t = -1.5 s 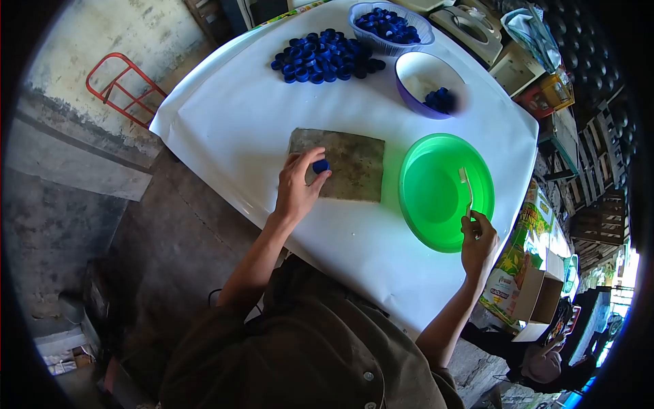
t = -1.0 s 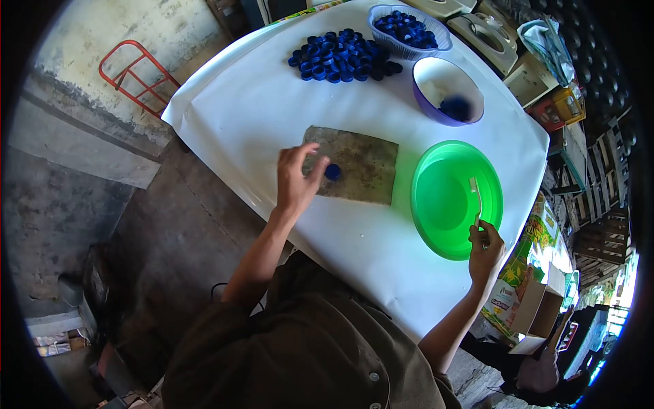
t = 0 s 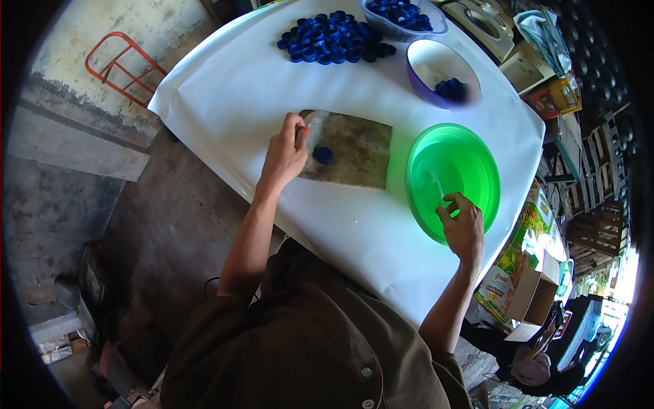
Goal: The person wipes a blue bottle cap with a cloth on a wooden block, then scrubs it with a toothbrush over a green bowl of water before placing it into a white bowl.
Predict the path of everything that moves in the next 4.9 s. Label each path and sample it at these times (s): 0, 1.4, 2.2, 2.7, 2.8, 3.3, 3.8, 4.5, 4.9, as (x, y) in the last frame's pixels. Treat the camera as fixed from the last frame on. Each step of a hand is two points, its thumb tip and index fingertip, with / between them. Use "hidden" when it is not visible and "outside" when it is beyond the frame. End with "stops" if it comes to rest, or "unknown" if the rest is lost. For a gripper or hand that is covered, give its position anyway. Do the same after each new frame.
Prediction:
blue bottle cap: (323, 154) (328, 146) (325, 156) (337, 155) (337, 156) (333, 158) (340, 147) (334, 144) (330, 142)
left hand: (305, 131)/(300, 128) (316, 135)/(312, 128) (293, 139)/(284, 127) (308, 174)/(306, 163) (318, 169)/(316, 159) (322, 178)/(328, 160) (341, 149)/(343, 138) (333, 138)/(337, 130) (331, 133)/(329, 128)
right hand: (441, 210)/(448, 201) (317, 151)/(328, 137) (320, 166)/(327, 147) (334, 149)/(339, 140) (338, 150)/(340, 143) (342, 176)/(335, 163) (366, 207)/(363, 194) (325, 205)/(333, 179) (313, 186)/(312, 180)

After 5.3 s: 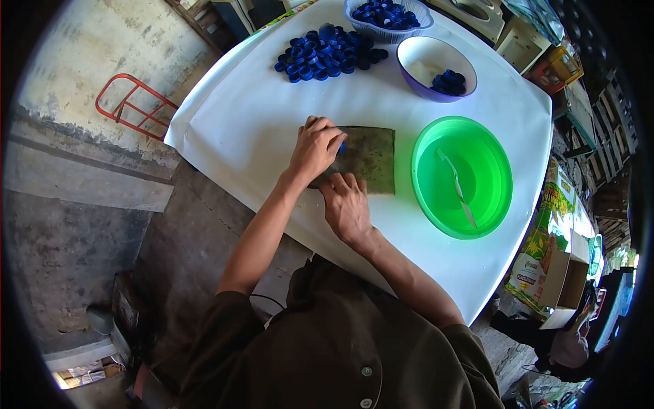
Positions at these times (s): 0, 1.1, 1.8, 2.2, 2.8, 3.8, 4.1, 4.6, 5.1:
blue bottle cap: (342, 147) hidden (300, 129) (303, 132) (308, 135) (308, 129) (326, 124) (351, 148) (350, 146)
left hand: (342, 139)/(340, 137) (350, 143)/(356, 125) (311, 127)/(311, 128) (314, 135)/(312, 130) (314, 134)/(311, 133) (313, 132)/(315, 127) (316, 117)/(338, 105) (359, 155)/(360, 141) (355, 153)/(357, 140)
right hand: (328, 198)/(327, 193) (294, 216)/(305, 180) (364, 133)/(364, 128) (377, 132)/(375, 131) (379, 125)/(377, 127) (382, 121)/(380, 115) (350, 187)/(350, 186) (382, 237)/(385, 226) (391, 239)/(392, 229)

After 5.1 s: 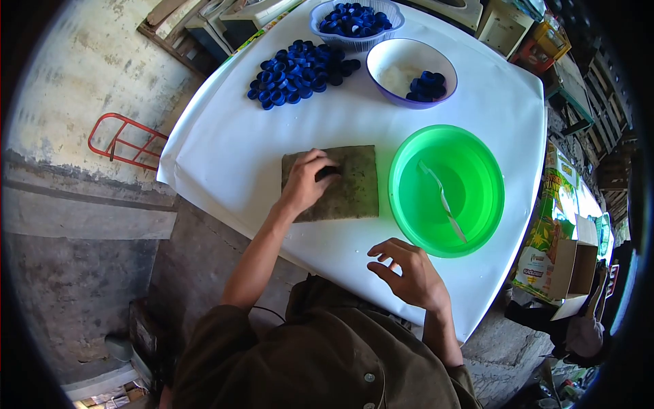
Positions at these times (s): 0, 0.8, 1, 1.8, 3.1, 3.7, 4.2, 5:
blue bottle cap: (327, 172) (419, 81) (436, 77) hidden hidden hidden hidden hidden
white and green toothbrush: (443, 200) (443, 200) (443, 200) (443, 200) (449, 211) (470, 206) (469, 197) (462, 187)
white bowl with purple outside: (412, 74) (412, 74) (412, 74) (414, 71) (417, 89) stops
blue bottle cap: hidden hidden hidden hidden (274, 97) (373, 139) (432, 189) (437, 188)
left hand: (334, 177)/(333, 165) (427, 87)/(420, 76) (441, 86)/(435, 77) (398, 110)/(401, 101) (278, 105)/(274, 89) (372, 153)/(377, 128) (424, 197)/(437, 182) (429, 193)/(440, 183)
right hand: (371, 268)/(373, 257) (412, 270)/(411, 257) (407, 266)/(409, 253) (444, 222)/(459, 206) (446, 236)/(455, 230) (467, 224)/(471, 224) (467, 213)/(471, 216) (465, 200)/(468, 205)

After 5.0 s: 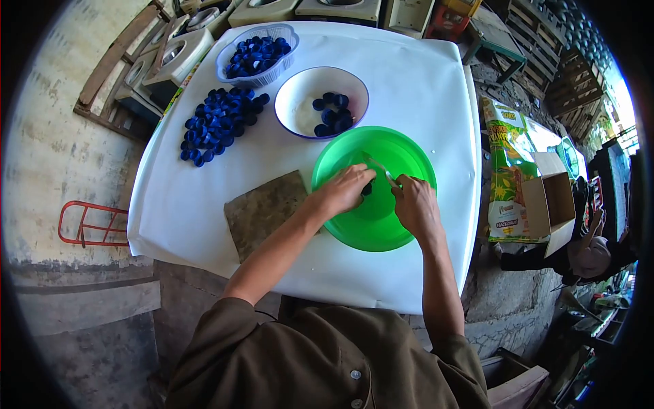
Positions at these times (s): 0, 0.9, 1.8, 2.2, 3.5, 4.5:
white and green toothbrush: (389, 178) (405, 174) (396, 170) (391, 171) (391, 175) (394, 176)
blue bottle cap: (366, 188) (364, 154) (362, 148) (358, 146) (363, 148) (366, 152)
left hand: (360, 195)/(368, 182) (363, 167)/(366, 144) (361, 148)/(370, 139) (355, 145)/(366, 138) (361, 148)/(363, 139) (359, 154)/(365, 141)
right hand: (396, 189)/(401, 192) (414, 198)/(415, 188) (404, 198)/(400, 165) (397, 197)/(393, 167) (396, 201)/(395, 172) (403, 203)/(399, 179)

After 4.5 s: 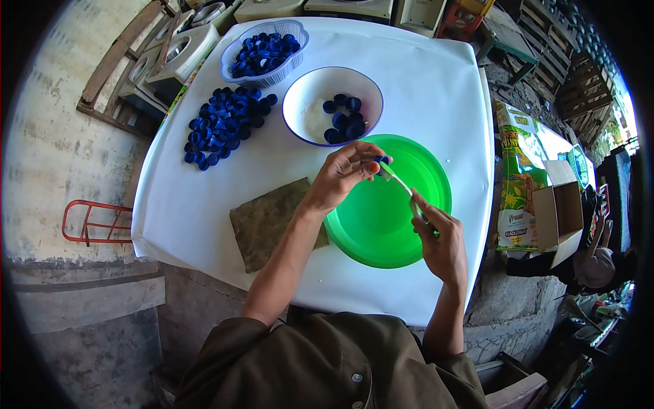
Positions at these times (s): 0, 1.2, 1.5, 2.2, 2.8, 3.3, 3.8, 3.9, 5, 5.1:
white and green toothbrush: (410, 192) (414, 191) (413, 191) (412, 190) (408, 195) (412, 204) (414, 187) (407, 188) (424, 189) (414, 189)
blue bottle cap: (381, 165) (382, 164) (382, 167) (380, 165) (378, 163) (385, 169) (377, 188) (373, 189) (367, 149) (372, 150)
left hand: (373, 168)/(380, 153) (376, 177)/(385, 153) (375, 178)/(384, 158) (374, 173)/(381, 157) (372, 171)/(379, 151) (378, 181)/(388, 157) (380, 195)/(379, 175) (376, 197)/(375, 179) (362, 143)/(376, 138) (362, 143)/(377, 143)
right hand: (417, 221)/(414, 195) (419, 222)/(415, 196) (418, 223)/(417, 196) (415, 219)/(415, 193) (411, 222)/(412, 195) (419, 223)/(409, 211) (418, 206)/(420, 196) (411, 204)/(413, 198) (421, 208)/(426, 202) (412, 210)/(416, 200)

